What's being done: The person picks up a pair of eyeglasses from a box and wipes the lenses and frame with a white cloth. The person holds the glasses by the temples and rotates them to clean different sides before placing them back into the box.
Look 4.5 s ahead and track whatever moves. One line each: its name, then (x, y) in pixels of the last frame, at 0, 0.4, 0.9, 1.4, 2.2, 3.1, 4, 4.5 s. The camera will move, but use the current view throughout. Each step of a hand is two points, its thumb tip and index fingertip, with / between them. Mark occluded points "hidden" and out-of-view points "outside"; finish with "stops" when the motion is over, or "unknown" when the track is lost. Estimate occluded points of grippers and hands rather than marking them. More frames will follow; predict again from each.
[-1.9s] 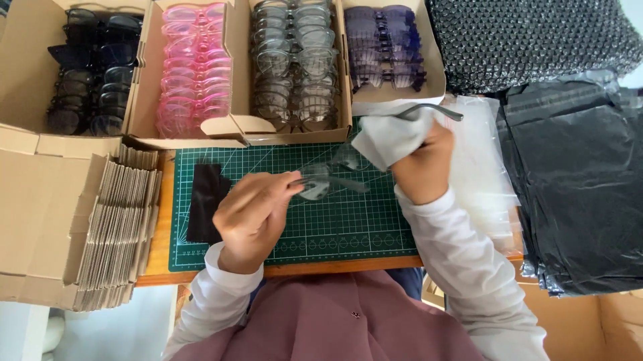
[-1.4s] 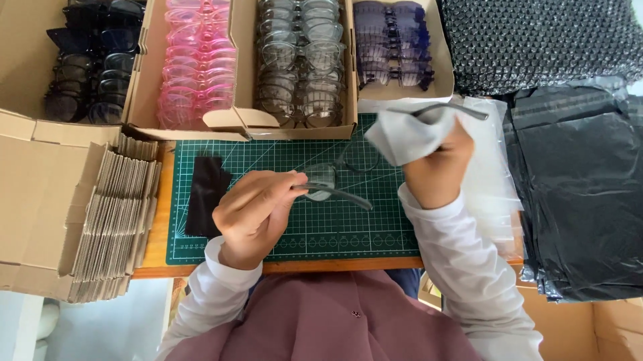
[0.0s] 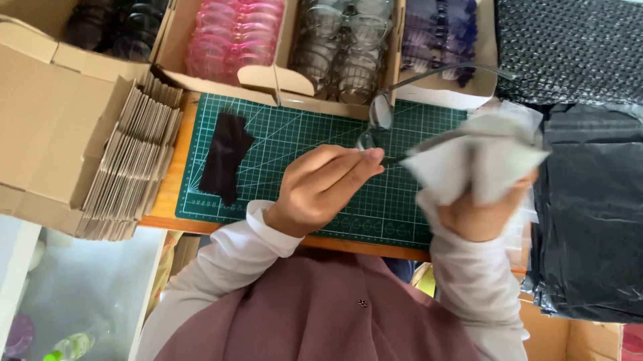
gray translucent eyeglasses: (376, 128) (399, 95) (416, 132) (405, 115) (406, 111) (400, 109) (422, 118) (423, 102)
white cleaning cloth: (475, 160) (479, 128) (527, 113) (476, 131) (454, 123) (461, 118) (466, 115) (413, 138)
left hand: (379, 162)/(379, 152) (406, 162)/(403, 106) (350, 90)/(379, 98) (335, 82)/(359, 85) (344, 87)/(358, 93) (347, 94)/(362, 98) (351, 98)/(365, 105) (340, 91)/(359, 96)
right hand: (425, 197)/(524, 178) (482, 128)/(495, 99) (562, 84)/(531, 110) (458, 158)/(461, 109) (445, 110)/(451, 108) (477, 103)/(470, 110) (513, 111)/(487, 104) (406, 121)/(404, 124)

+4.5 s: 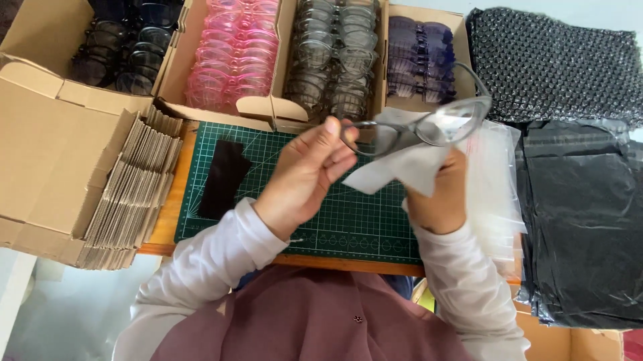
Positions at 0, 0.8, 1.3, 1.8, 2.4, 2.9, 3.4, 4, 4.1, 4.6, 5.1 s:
gray translucent eyeglasses: (409, 127) (437, 141) (428, 136) (441, 143) (433, 145) (439, 145) (433, 142) (437, 149) (436, 152) (436, 149) (424, 150)
white cleaning cloth: (402, 160) (391, 166) (389, 169) (399, 165) (401, 163) (399, 164) (395, 167) (401, 164) (396, 169) (409, 165) (404, 164)
left hand: (332, 120)/(350, 124) (360, 148)/(369, 147) (350, 141)/(361, 143) (364, 151)/(371, 150) (359, 149)/(367, 149) (362, 150)/(369, 149) (356, 146)/(364, 145) (360, 148)/(367, 147) (361, 149)/(368, 148) (357, 149)/(365, 148) (341, 138)/(353, 139)
right hand: (394, 145)/(393, 148) (400, 145)/(399, 155) (367, 162)/(373, 150) (390, 152)/(391, 156) (377, 151)/(394, 143) (363, 167)/(380, 154) (378, 158)/(389, 149) (384, 154)/(391, 152) (385, 160)/(397, 152) (398, 162)/(406, 158) (397, 171)/(417, 137)

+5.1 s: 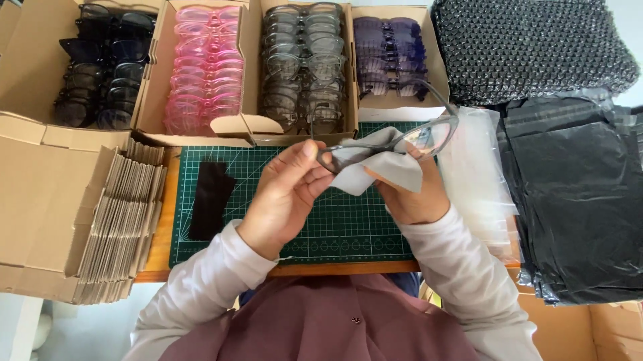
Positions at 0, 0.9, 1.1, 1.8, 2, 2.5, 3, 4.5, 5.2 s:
gray translucent eyeglasses: (392, 146) (367, 142) (363, 143) (378, 159) (371, 157) (369, 160) (379, 147) (357, 138) (332, 142)
white cleaning cloth: (376, 162) (418, 146) (405, 144) (408, 134) (401, 146) (406, 143) (416, 143) (367, 175) (428, 156)
left hand: (309, 146)/(323, 145) (291, 137)/(308, 135) (284, 137)/(302, 135) (299, 161)/(310, 153) (293, 155)/(304, 148) (287, 157)/(298, 147) (290, 138)/(282, 100) (358, 183)/(349, 181) (351, 189)/(351, 183)
right hand: (370, 171)/(386, 135) (444, 117)/(433, 119) (419, 158)/(426, 136) (443, 136)/(418, 120) (405, 157)/(407, 145) (415, 151)/(415, 147) (401, 148)/(407, 141) (376, 181)/(374, 170) (450, 167)/(445, 161)

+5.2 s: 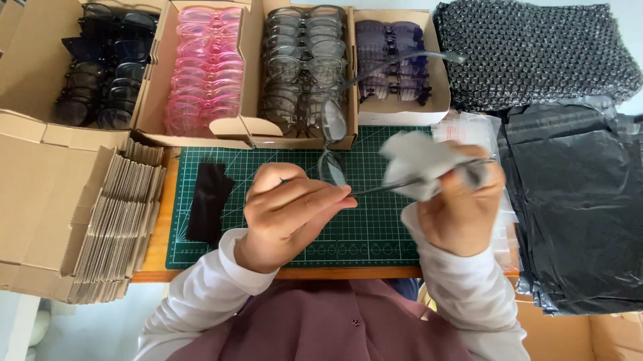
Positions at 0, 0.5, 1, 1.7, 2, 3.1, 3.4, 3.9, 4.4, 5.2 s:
gray translucent eyeglasses: (330, 147) (336, 124) (319, 142) (303, 147) (302, 148) (294, 165) (299, 168) (308, 169) (316, 174) (327, 165)
white cleaning cloth: (427, 163) (358, 186) (440, 104) (378, 149) (376, 132) (377, 172) (385, 159) (388, 141) (390, 144) (375, 149)
left hand: (349, 195)/(349, 190) (337, 179)/(346, 183) (275, 161)/(266, 158) (259, 161)/(251, 159) (261, 166)/(248, 162) (256, 174)/(249, 168) (261, 175)/(253, 168) (260, 174)/(250, 164) (269, 191)/(261, 186) (285, 170)/(283, 160)
right hand: (449, 175)/(444, 168) (354, 186)/(360, 182) (452, 118)/(444, 101) (387, 118)/(370, 137) (357, 151)/(354, 147) (392, 124)/(397, 162) (407, 120)/(373, 129) (427, 152)/(420, 154) (379, 160)/(397, 132) (377, 147)/(375, 157)

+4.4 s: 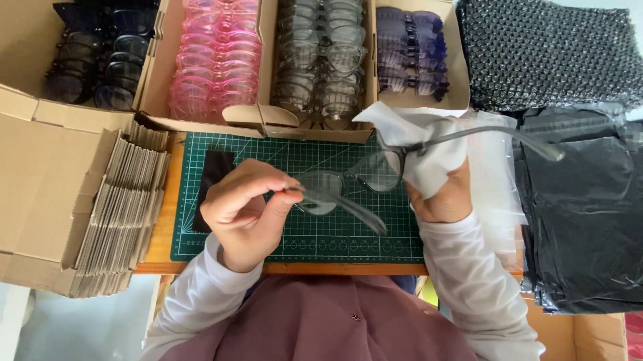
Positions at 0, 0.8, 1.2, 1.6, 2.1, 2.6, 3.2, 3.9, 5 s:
gray translucent eyeglasses: (350, 175) (359, 166) (364, 170) (358, 156) (368, 163) (382, 171) (375, 163) (376, 162) (381, 161)
white cleaning cloth: (420, 145) (402, 149) (470, 150) (423, 145) (389, 156) (382, 159) (398, 157) (407, 157) (416, 154)
left hand: (299, 192)/(291, 185) (313, 169)/(314, 159) (318, 175)/(320, 169) (317, 175)/(320, 173) (321, 181)/(331, 180) (335, 182)/(347, 185) (327, 169)/(329, 170) (327, 176)/(329, 172) (331, 182)/(333, 181)
right hand: (407, 162)/(427, 133) (405, 147)/(401, 157) (484, 159)/(471, 168) (436, 143)/(426, 151) (384, 161)/(384, 150) (373, 161)/(382, 150) (393, 157)/(399, 152) (409, 151)/(411, 144) (413, 152)/(423, 139)

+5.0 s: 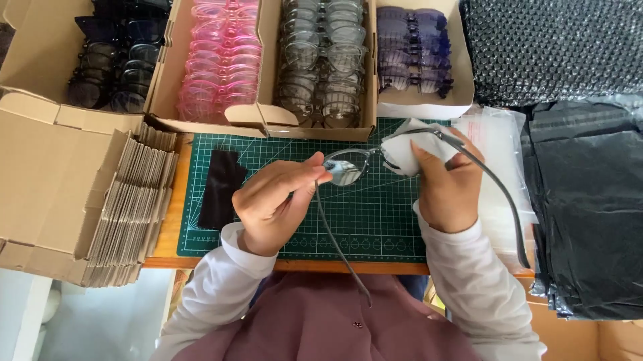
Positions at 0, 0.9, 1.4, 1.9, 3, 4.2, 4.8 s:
white cleaning cloth: (416, 146) (415, 151) (407, 156) (415, 152) (410, 151) (350, 165) (355, 164)
left hand: (326, 173)/(326, 171) (326, 179)/(331, 179) (324, 176)/(329, 178) (326, 179)/(329, 178) (318, 175)/(323, 176) (315, 186)/(322, 189) (332, 191)/(340, 192)
right hand: (413, 145)/(422, 132) (397, 143)/(406, 129) (387, 154)/(389, 135) (400, 145)/(404, 131) (405, 144)/(399, 131) (350, 172)/(344, 167) (348, 165)/(354, 173)

